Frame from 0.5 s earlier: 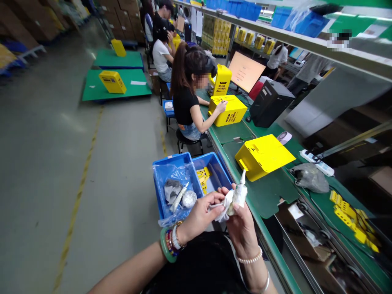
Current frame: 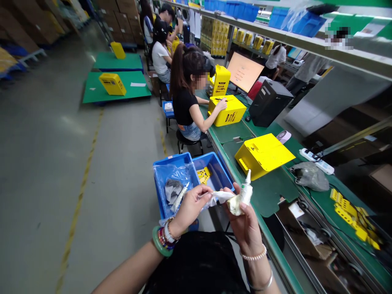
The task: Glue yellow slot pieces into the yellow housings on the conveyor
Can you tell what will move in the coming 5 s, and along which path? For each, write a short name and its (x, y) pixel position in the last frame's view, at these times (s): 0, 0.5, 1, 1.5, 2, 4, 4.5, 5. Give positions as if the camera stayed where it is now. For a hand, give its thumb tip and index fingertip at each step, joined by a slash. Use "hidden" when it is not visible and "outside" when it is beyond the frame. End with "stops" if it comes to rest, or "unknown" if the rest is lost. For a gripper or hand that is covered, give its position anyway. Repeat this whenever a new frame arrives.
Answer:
white glue tube wrapped in tissue: (244, 197) (237, 205) (237, 203) (227, 203) (226, 198) hidden hidden (263, 202)
left hand: (212, 194)/(213, 195) (217, 194)/(217, 190) (220, 198)/(220, 196) (232, 225)/(230, 200) (226, 214)/(217, 186) unknown
right hand: (241, 201)/(235, 185) (228, 214)/(235, 190) (228, 209)/(238, 187) (222, 215)/(230, 185) (223, 210)/(220, 192) unknown

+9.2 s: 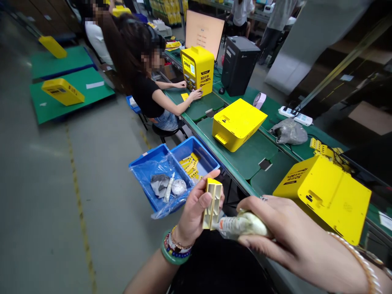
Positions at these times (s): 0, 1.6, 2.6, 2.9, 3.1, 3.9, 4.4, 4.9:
white glue tube wrapped in tissue: (240, 226) (228, 250) (272, 197) (277, 206) (276, 209) (272, 208) (268, 211) (276, 234)
yellow slot piece: (216, 206) (217, 202) (219, 208) (223, 210) (226, 213) (234, 221) (236, 220) (235, 215)
yellow slot piece: (208, 204) (209, 201) (211, 205) (216, 207) (218, 210) (226, 217) (229, 215) (228, 211)
left hand: (210, 195)/(216, 172) (207, 199)/(208, 170) (215, 185)/(224, 179) (219, 187)/(228, 182) (222, 190)/(230, 185) (232, 198)/(239, 192) (235, 197)/(242, 193) (232, 192)/(242, 190)
right hand: (240, 237)/(241, 224) (252, 250)/(236, 248) (283, 193)/(269, 190) (283, 210)/(278, 201) (279, 213)/(275, 203) (273, 215)/(272, 205) (270, 221)/(273, 215) (300, 256)/(281, 230)

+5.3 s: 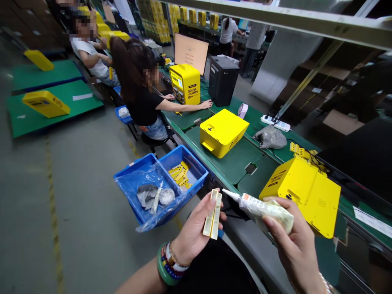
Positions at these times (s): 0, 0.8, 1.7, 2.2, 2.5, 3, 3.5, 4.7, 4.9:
white glue tube wrapped in tissue: (262, 210) (244, 211) (237, 211) (257, 201) (246, 192) (179, 196) hidden (170, 193) (170, 193)
yellow slot piece: (216, 216) (221, 219) (223, 212) (222, 212) (206, 208) (138, 229) (128, 232) (237, 208) (267, 217)
yellow slot piece: (209, 213) (214, 214) (216, 209) (215, 210) (200, 206) (131, 232) (121, 235) (232, 205) (255, 209)
left hand: (216, 199)/(219, 191) (231, 211)/(220, 188) (232, 203)/(224, 186) (227, 205)/(223, 187) (211, 201)/(209, 186) (143, 220)/(142, 214) (130, 224)/(130, 218) (236, 200)/(239, 194) (259, 204)/(260, 200)
right hand: (264, 217)/(265, 205) (243, 218)/(246, 206) (249, 219)/(241, 207) (263, 203)/(259, 197) (252, 188)/(243, 188) (178, 192)/(178, 195) unknown

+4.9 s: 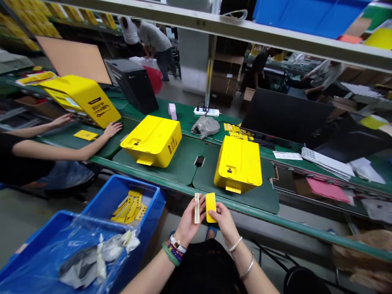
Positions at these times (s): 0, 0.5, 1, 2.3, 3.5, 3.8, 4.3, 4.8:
yellow slot piece: (211, 207) (232, 198) (233, 192) stops
yellow slot piece: (197, 208) (213, 213) (218, 211) (171, 182) (160, 150) (161, 153) (164, 145) (166, 146)
left hand: (199, 202)/(201, 195) (214, 205)/(214, 203) (220, 204)/(219, 202) (169, 180)/(172, 177) (160, 150)/(162, 148) (161, 146)/(164, 150) (170, 146)/(173, 149) (171, 148)/(174, 148)
right hand: (207, 210)/(210, 208) (233, 197)/(233, 200) (234, 193)/(232, 195) (206, 189)/(206, 193) (157, 156)/(159, 138) (165, 150)/(172, 132) (164, 150)/(166, 128) (166, 147)/(167, 126)

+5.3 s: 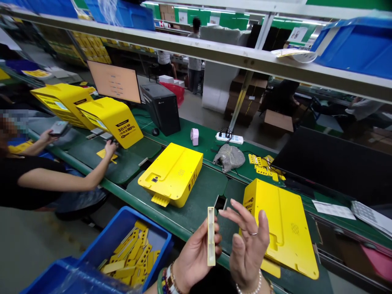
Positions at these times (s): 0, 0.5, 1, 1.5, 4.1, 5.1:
yellow slot piece: (211, 236) (202, 233) (167, 218) (149, 217) hidden (169, 195)
left hand: (209, 223)/(214, 221) (204, 224)/(209, 219) (165, 215)/(167, 210) (151, 212)/(150, 205) unknown
right hand: (236, 240)/(257, 217) (242, 238)/(259, 212) (236, 230)/(241, 207) (208, 239)/(213, 217) (205, 216)/(197, 209) (230, 227)/(237, 242)

